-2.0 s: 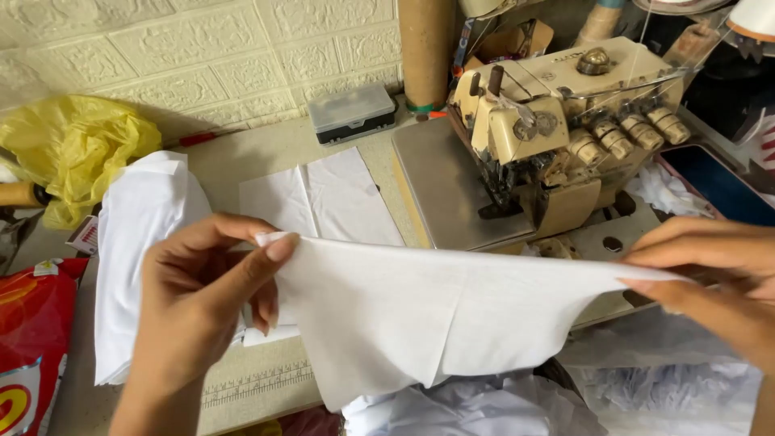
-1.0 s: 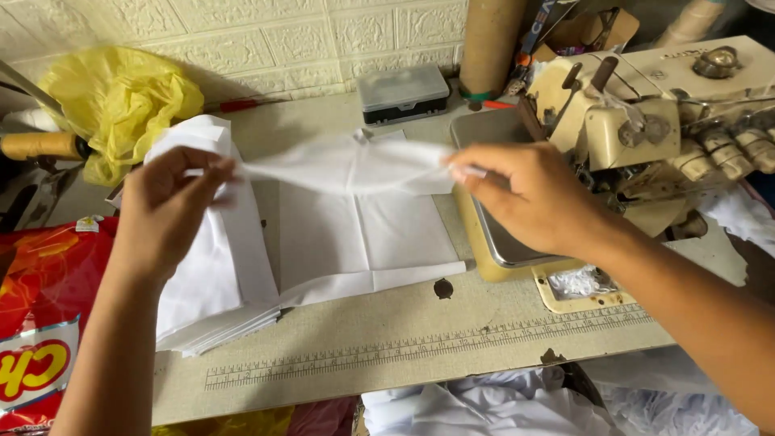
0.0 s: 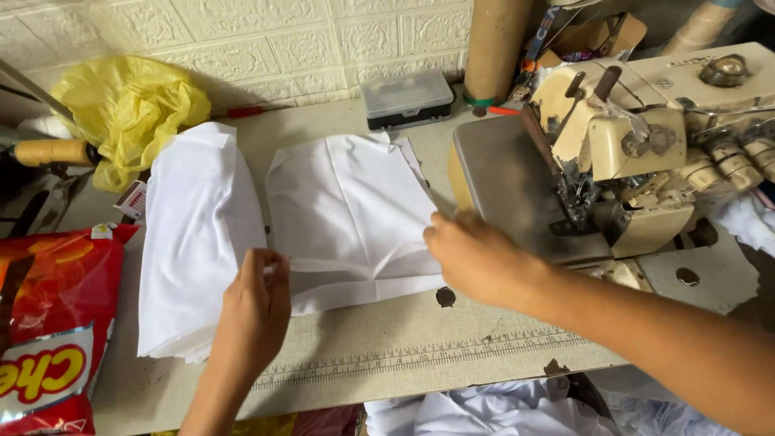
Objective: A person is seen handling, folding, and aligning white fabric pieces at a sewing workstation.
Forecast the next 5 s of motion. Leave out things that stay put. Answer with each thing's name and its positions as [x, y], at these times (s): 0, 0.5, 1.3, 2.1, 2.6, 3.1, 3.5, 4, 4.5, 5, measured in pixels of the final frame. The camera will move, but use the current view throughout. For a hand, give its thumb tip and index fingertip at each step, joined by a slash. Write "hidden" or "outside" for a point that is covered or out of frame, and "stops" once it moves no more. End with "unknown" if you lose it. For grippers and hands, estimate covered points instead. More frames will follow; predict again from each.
white fabric piece: [349, 208] [360, 239] [386, 265] [407, 284] [406, 283] [411, 283] [426, 286] [425, 281] [428, 275] [438, 267]
white fabric piece: [369, 291] [369, 291] [369, 291] [369, 291] [439, 329] [511, 368] hidden hidden hidden hidden
left hand: [280, 269]/[282, 270] [305, 300]/[308, 307] [304, 346]/[314, 348] [317, 379]/[319, 386] [510, 351]/[515, 344] [512, 335]/[513, 330] [542, 345]/[545, 339] [541, 333]/[543, 334] [542, 332]/[544, 351] [430, 361]/[422, 365]
right hand: [457, 245]/[437, 249] [439, 295]/[431, 288] [508, 327]/[502, 317] [535, 345]/[527, 337] [537, 359]/[538, 350] [538, 379]/[541, 375] [548, 357]/[551, 352] [548, 346]/[548, 302] [547, 342]/[545, 328] [569, 306]/[564, 303]

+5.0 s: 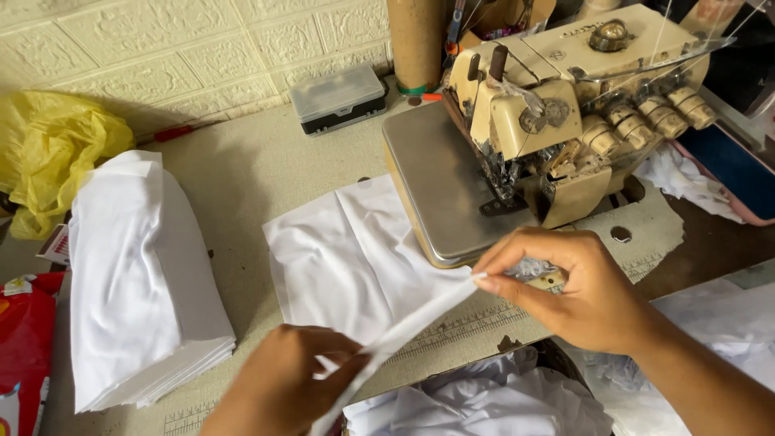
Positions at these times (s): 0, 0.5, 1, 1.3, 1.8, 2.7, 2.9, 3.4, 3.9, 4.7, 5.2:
white fabric piece: [363, 266] [437, 286] [645, 423] [443, 302] [429, 299] [433, 299] [435, 293] [476, 287] [472, 298] [490, 308] [505, 320]
left hand: [372, 360]/[368, 365] [300, 296]/[300, 295] unknown
right hand: [484, 286]/[480, 284] [689, 161]/[690, 145] [716, 370]/[724, 377] [537, 226]/[531, 229] [545, 226]/[521, 206] [546, 247]/[519, 207] [542, 250]/[519, 200] [526, 333]/[527, 321] [539, 351]/[533, 348] [536, 354]/[532, 342] [563, 365]/[565, 373]

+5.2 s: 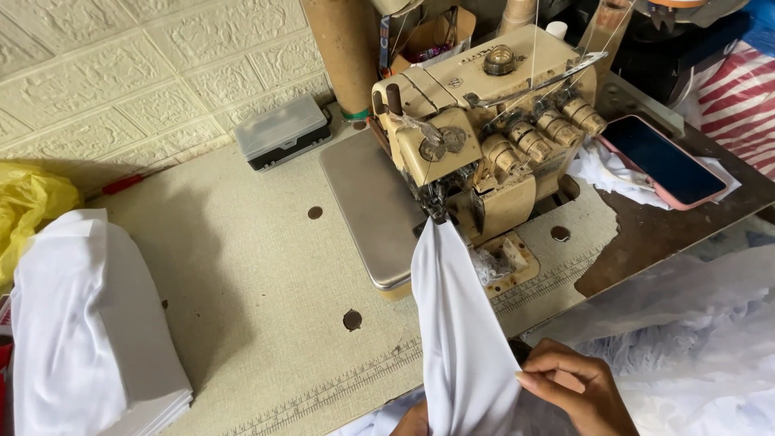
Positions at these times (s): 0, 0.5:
white fabric piece: [463, 339] [451, 325]
right hand: [521, 379]/[523, 387] [509, 338]/[509, 344]

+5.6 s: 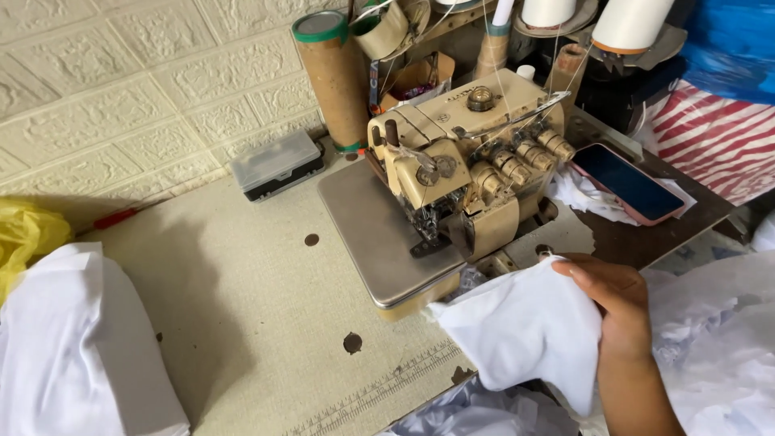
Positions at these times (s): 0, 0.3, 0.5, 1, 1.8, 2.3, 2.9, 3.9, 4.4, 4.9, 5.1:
white fabric piece: [527, 327] [518, 349] [540, 366] [489, 355] [423, 370] [423, 432] [352, 408] [339, 400] [356, 396] [438, 394] [401, 342]
right hand: [574, 276]/[558, 264] [539, 316]/[521, 306] [566, 325]/[566, 313] [561, 301]/[538, 258] outside [466, 334]/[398, 345] [478, 360]/[480, 354] [498, 340]/[504, 330] [531, 338]/[524, 323] [526, 305]/[514, 277] [443, 251]/[440, 244]

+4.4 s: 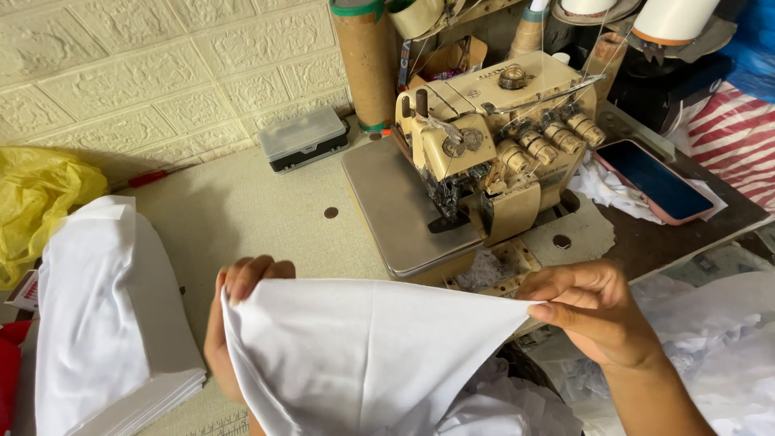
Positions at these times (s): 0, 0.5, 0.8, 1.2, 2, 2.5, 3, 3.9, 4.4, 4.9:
white fabric piece: [363, 351] [442, 363] [410, 316] [411, 326] [427, 311] [431, 315] [425, 311] [449, 323] [466, 330] [446, 318]
left hand: [227, 281]/[231, 309] [347, 373]/[331, 360] [329, 267]/[322, 246] [468, 290]/[448, 244] [433, 257]/[410, 226] [409, 293]/[369, 314] [384, 295]/[395, 312] [470, 390]/[448, 359] unknown
right hand: [539, 317]/[534, 301] [537, 285]/[528, 255] [458, 231]/[456, 225] [484, 242]/[465, 226] [488, 328]/[476, 329] [500, 350]/[516, 361] [495, 363]/[512, 365] [495, 355]/[492, 349] [520, 365]/[520, 373] [512, 345]/[515, 357]

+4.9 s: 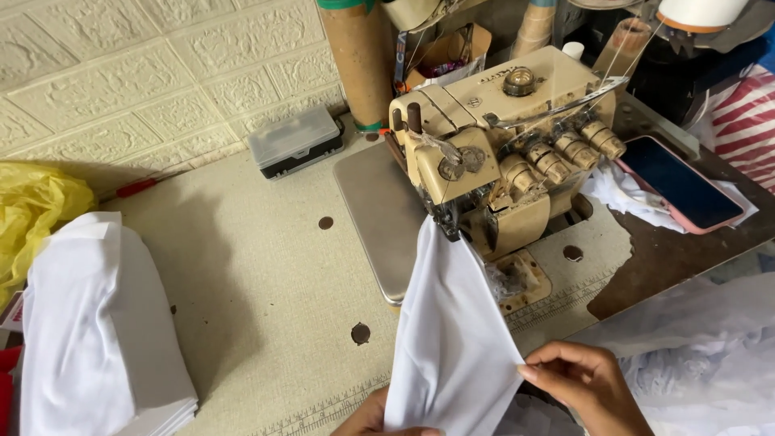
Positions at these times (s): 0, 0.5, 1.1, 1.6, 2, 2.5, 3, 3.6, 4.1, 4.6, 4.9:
white fabric piece: [451, 339] [402, 279] [471, 345] [507, 317] [568, 371] [538, 406] [479, 407] [476, 367] [426, 394] [403, 323] [406, 326]
left hand: [434, 433]/[423, 386] [405, 339]/[405, 312] [462, 431]/[467, 407] [442, 354]/[433, 307] [456, 367]/[459, 356] outside [435, 335]/[441, 344] [357, 358]/[377, 356] [302, 288]/[317, 309] [381, 205]/[372, 213] [397, 248]/[385, 243]
right hand: [522, 369]/[526, 382] [479, 259]/[476, 263] [486, 289]/[466, 292] [508, 229]/[494, 234] [587, 296]/[570, 295] [567, 296]/[550, 294] [468, 384]/[482, 384] [559, 313]/[507, 303] [535, 385]/[526, 392] [465, 337]/[457, 322] [455, 334]/[451, 274]

